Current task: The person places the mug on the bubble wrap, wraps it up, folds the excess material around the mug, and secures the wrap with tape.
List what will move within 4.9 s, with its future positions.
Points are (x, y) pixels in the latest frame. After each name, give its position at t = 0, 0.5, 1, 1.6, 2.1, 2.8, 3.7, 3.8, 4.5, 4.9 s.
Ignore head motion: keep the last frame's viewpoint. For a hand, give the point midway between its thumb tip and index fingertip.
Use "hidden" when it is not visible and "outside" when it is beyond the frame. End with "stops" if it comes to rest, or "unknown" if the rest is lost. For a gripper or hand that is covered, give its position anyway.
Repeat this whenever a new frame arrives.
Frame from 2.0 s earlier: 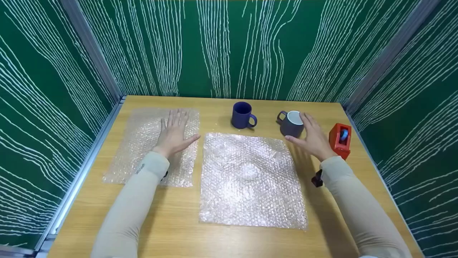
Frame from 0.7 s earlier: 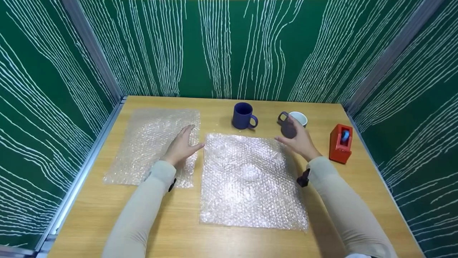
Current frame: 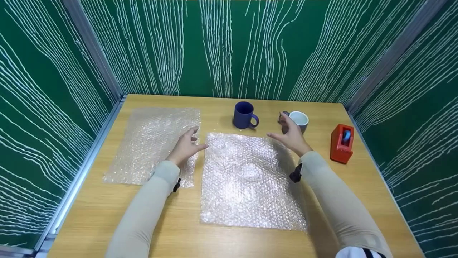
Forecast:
dark blue mug: (244, 115) (244, 115) (244, 115) (244, 115) (244, 115) (248, 118) (250, 120) (249, 120) (250, 119) (254, 119)
left hand: (212, 135) (215, 140) (216, 145) (215, 148) stops
right hand: (284, 121) (278, 118) (273, 119) (266, 121) (263, 120) (265, 123) (263, 117) (263, 116) (261, 115) (265, 114)

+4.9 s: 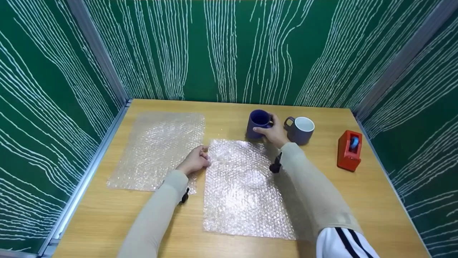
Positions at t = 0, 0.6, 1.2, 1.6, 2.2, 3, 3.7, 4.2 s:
dark blue mug: (258, 125) (261, 133) (260, 144) (259, 153) (255, 166) (252, 173) stops
left hand: (219, 155) (219, 155) (219, 153) (219, 153) (216, 152) (217, 149) (224, 138) (231, 134)
right hand: (270, 119) (273, 130) (271, 141) (271, 149) (267, 163) (263, 170) stops

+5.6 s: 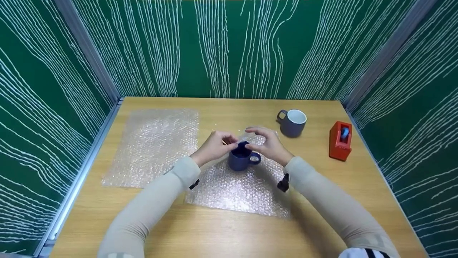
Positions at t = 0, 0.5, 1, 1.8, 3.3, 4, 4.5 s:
clear bubble wrap sheet: (240, 175) (240, 175) (240, 176) (240, 175) (236, 172) (237, 170) (234, 167)
left hand: (247, 143) (247, 142) (248, 140) (249, 145) (238, 141) stops
right hand: (254, 137) (256, 146) (258, 152) (265, 155) (283, 190) (285, 193) (276, 174)

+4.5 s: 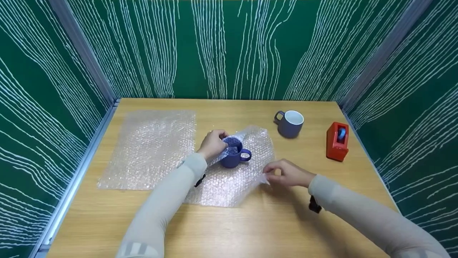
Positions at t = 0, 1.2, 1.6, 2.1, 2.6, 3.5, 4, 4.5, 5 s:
clear bubble wrap sheet: (232, 168) (224, 163) (222, 163) (221, 162) (222, 161) (222, 161) (222, 161) (227, 165) (229, 168)
left hand: (236, 142) (238, 138) (235, 132) (237, 139) (233, 141) (236, 140) stops
right hand: (274, 175) (256, 144) (251, 136) (246, 132) (242, 140) (238, 152) (240, 155) (244, 156) (249, 153)

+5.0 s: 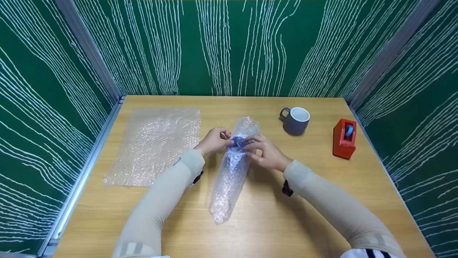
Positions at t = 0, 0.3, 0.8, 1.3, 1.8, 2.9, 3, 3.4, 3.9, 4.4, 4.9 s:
left hand: (241, 140) (245, 134) (248, 136) (249, 137) (248, 132) (250, 138) (249, 138) (249, 138) (249, 138) (247, 137) (249, 131)
right hand: (254, 150) (256, 139) (257, 137) (255, 137) (253, 138) (261, 125) (261, 125) (259, 125) (258, 127) (255, 131) (254, 139)

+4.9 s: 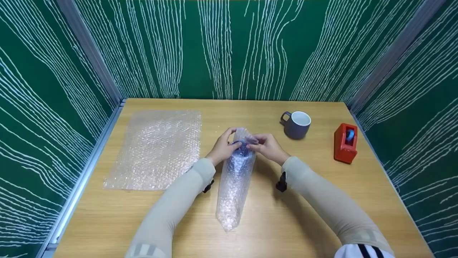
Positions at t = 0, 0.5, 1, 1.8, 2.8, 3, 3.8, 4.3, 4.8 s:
left hand: (250, 135) (251, 140) (248, 147) (248, 154) (251, 156) (251, 156) (251, 148) (252, 153) (252, 154)
right hand: (255, 143) (254, 143) (255, 148) (252, 155) (254, 156) (254, 153) (254, 145) (255, 147) (257, 170)

